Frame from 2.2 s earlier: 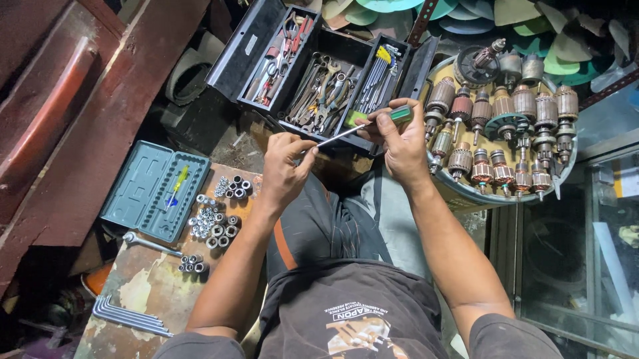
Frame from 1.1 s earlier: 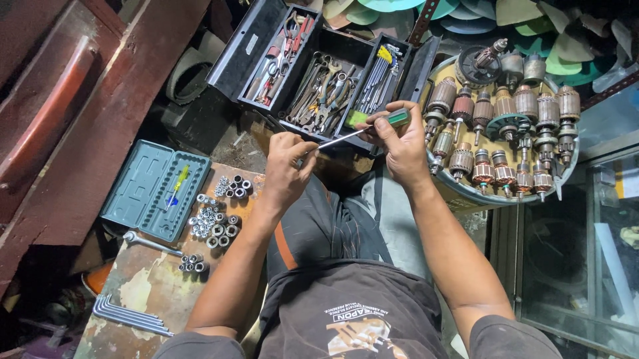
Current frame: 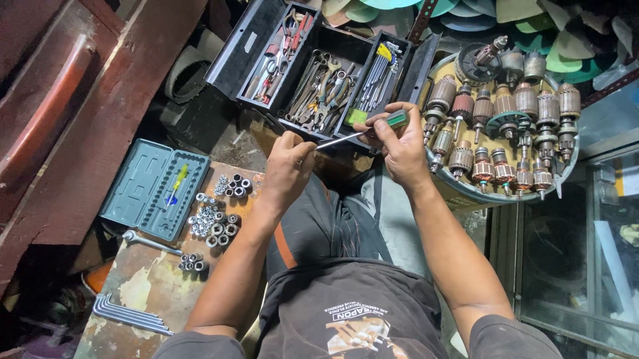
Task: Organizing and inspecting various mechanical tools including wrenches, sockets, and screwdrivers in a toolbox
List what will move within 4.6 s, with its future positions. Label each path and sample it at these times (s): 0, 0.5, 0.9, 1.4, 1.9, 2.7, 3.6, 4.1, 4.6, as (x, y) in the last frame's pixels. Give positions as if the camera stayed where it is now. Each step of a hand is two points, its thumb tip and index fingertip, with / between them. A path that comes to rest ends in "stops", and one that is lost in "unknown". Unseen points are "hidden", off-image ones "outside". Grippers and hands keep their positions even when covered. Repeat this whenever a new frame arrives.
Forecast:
green-handled screwdriver: (390, 121) (390, 120) (390, 122) (384, 130) (340, 168) hidden (143, 300) (145, 328) (151, 325)
longer silver hex key: (335, 142) (335, 141) (336, 141) (337, 139) (301, 146) (291, 144) (124, 311) (125, 334) (129, 334)
left hand: (314, 153)/(315, 151) (315, 153)/(317, 151) (314, 149)/(317, 149) (319, 151)/(318, 144) (309, 142)/(305, 145) (278, 175)/(285, 173) (110, 304)/(120, 300) (107, 330)/(108, 327) (107, 333)/(86, 339)
right hand: (382, 119)/(393, 106) (381, 120)/(392, 107) (379, 122)/(390, 110) (363, 135)/(367, 124) (319, 163)/(315, 157) (305, 103)/(292, 117) (144, 321)/(135, 316) (140, 344)/(147, 334) (147, 338)/(155, 327)

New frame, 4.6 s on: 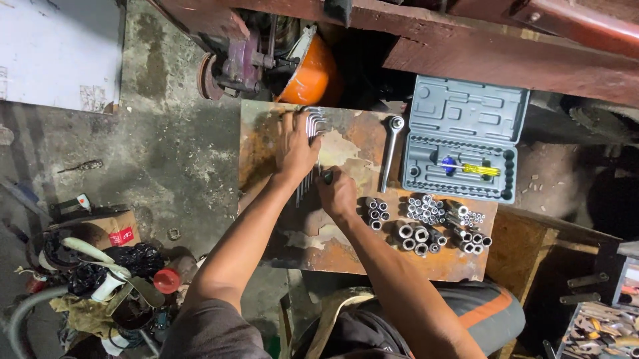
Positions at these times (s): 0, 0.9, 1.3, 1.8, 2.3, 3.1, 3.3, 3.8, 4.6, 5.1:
green-handled screwdriver: (327, 177) (323, 181) (318, 183) (349, 179) (534, 253) outside outside hidden hidden hidden
left hand: (317, 138)/(309, 117) (322, 137)/(308, 119) (322, 137)/(305, 118) (345, 142)/(335, 122) (495, 225)/(496, 214) outside outside outside outside outside
right hand: (316, 180)/(324, 180) (319, 181)/(317, 173) (314, 187)/(315, 166) (339, 183)/(341, 165) (517, 241)/(525, 239) outside outside outside outside outside

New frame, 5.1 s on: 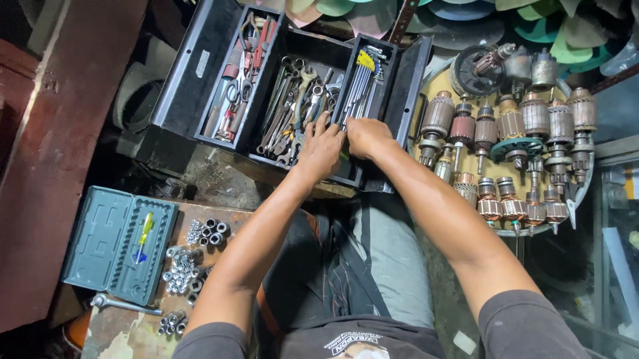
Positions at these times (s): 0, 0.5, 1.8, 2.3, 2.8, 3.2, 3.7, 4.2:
green-handled screwdriver: hidden (359, 133) (376, 113) (368, 124) (349, 152) (344, 156) hidden hidden
small silver hex key: hidden hidden hidden (326, 140) (314, 156) (300, 158) (309, 160) (309, 162)
lime green hex key holder: hidden (346, 148) (348, 136) (347, 137) (336, 165) (334, 164) stops
left hand: (336, 157)/(340, 138) (348, 166)/(348, 137) (337, 150)/(340, 129) (336, 149)/(329, 132) (310, 158)/(311, 153) (284, 157)/(287, 153) (286, 163)/(288, 160) (285, 163)/(286, 162)
right hand: (356, 141)/(353, 127) (361, 144)/(358, 138) (368, 131)/(362, 125) (362, 141)/(343, 124) (342, 168)/(337, 156) (339, 169)/(337, 160) (342, 163)/(342, 148) (341, 172)/(335, 158)

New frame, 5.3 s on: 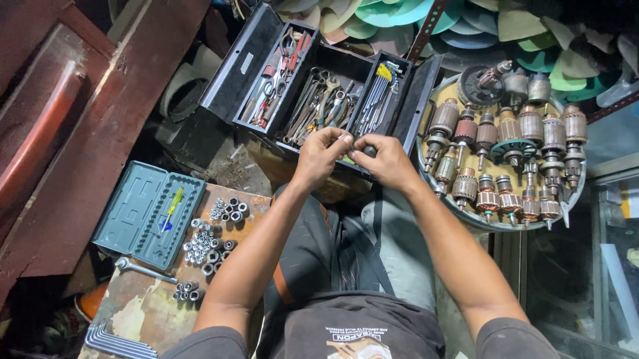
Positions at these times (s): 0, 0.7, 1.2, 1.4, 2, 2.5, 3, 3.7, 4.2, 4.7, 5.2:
green-handled screwdriver: (368, 152) (379, 162) (389, 149) (383, 151) (385, 150) (386, 149) (388, 146) (389, 149) (384, 152) stops
small silver hex key: hidden (344, 179) (341, 182) (340, 183) (342, 183) (343, 181) (338, 167) (340, 166) (349, 190) stops
left hand: (349, 138)/(350, 139) (342, 153)/(342, 144) (340, 168)/(341, 155) (341, 169)/(342, 156) (341, 167)/(343, 156) (344, 169)/(345, 157) (342, 165)/(346, 158) (342, 168)/(347, 163) (345, 167)/(339, 154) stops
right hand: (356, 157)/(353, 155) (370, 170)/(371, 148) (373, 153)/(385, 137) (367, 154)/(380, 137) (370, 151)/(380, 136) (371, 149)/(381, 136) (374, 146)/(381, 134) (374, 148)/(382, 137) (368, 155)/(379, 139) stops

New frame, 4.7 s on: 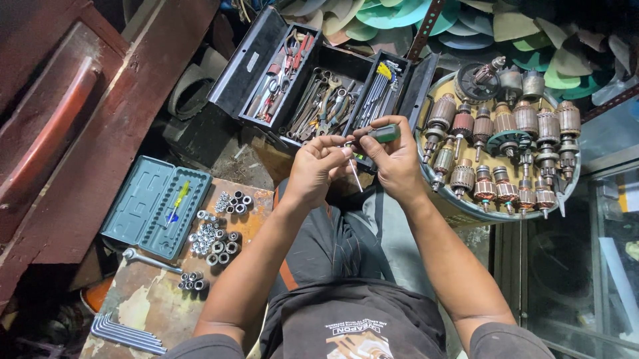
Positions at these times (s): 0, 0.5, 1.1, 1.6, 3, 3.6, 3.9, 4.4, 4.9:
green-handled screwdriver: (380, 135) (381, 133) (384, 132) (385, 131) (377, 136) (373, 139) (373, 139) (391, 124) (385, 130)
small silver hex key: (354, 170) (355, 170) (354, 169) (345, 144) (332, 143) (342, 152) (343, 152) (340, 150) (338, 149)
left hand: (350, 148)/(344, 139) (349, 149)/(344, 139) (354, 162)/(350, 142) (341, 146)/(346, 141) (338, 147)/(338, 141) (339, 149)/(339, 142) (340, 150)/(340, 143) (335, 165)/(342, 160) (322, 164)/(325, 159)
right hand: (366, 136)/(376, 123) (368, 134)/(377, 122) (370, 131)/(379, 121) (372, 130)/(380, 119) (366, 135)/(373, 125) (364, 138)/(369, 129) (364, 138)/(370, 129) (376, 125)/(380, 114) (373, 130)/(375, 119)

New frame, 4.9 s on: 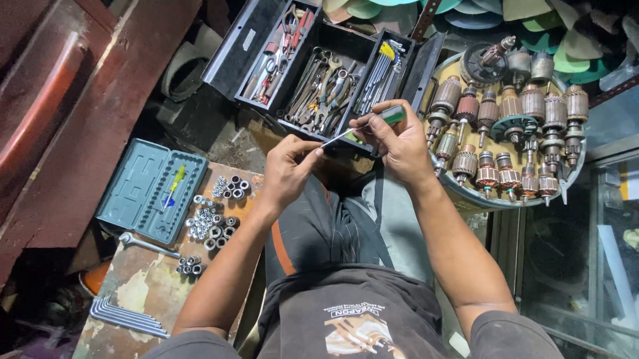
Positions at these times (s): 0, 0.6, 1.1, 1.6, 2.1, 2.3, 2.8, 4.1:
green-handled screwdriver: (386, 118) (384, 123) (385, 125) (380, 129) (390, 130) (393, 127) (375, 110) (236, 206)
small silver hex key: (337, 138) (336, 143) (336, 145) (343, 142) (344, 141) (349, 143) (352, 137) (206, 202)
left hand: (320, 153)/(324, 148) (319, 155)/(323, 150) (320, 157)/(322, 150) (328, 162)/(328, 156) (321, 149)/(326, 141) (327, 154)/(331, 144) (349, 164)/(349, 156) (193, 185)/(189, 179)
right hand: (374, 117)/(377, 107) (373, 122)/(376, 113) (373, 124)/(376, 114) (360, 136)/(362, 121) (368, 127)/(370, 131) (372, 119)/(373, 128) (356, 97)/(360, 114) (217, 222)/(222, 218)

